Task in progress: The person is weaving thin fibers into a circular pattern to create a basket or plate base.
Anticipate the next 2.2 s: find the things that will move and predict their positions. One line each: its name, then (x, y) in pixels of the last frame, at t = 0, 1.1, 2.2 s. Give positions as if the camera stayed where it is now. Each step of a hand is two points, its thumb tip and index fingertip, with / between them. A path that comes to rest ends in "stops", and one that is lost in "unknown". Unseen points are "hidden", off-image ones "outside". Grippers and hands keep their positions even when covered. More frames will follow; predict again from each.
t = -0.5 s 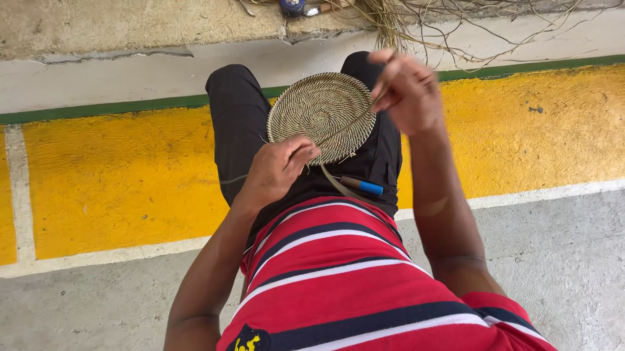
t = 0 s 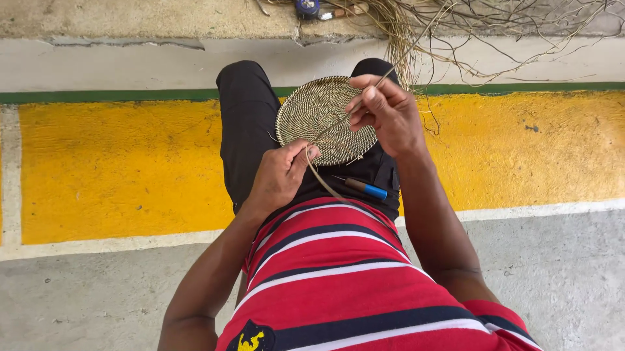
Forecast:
left hand: (316, 149)/(316, 152) (328, 157)/(324, 164) (315, 155)/(313, 148)
right hand: (371, 90)/(354, 84) (359, 110)/(341, 100) (345, 112)/(332, 101)

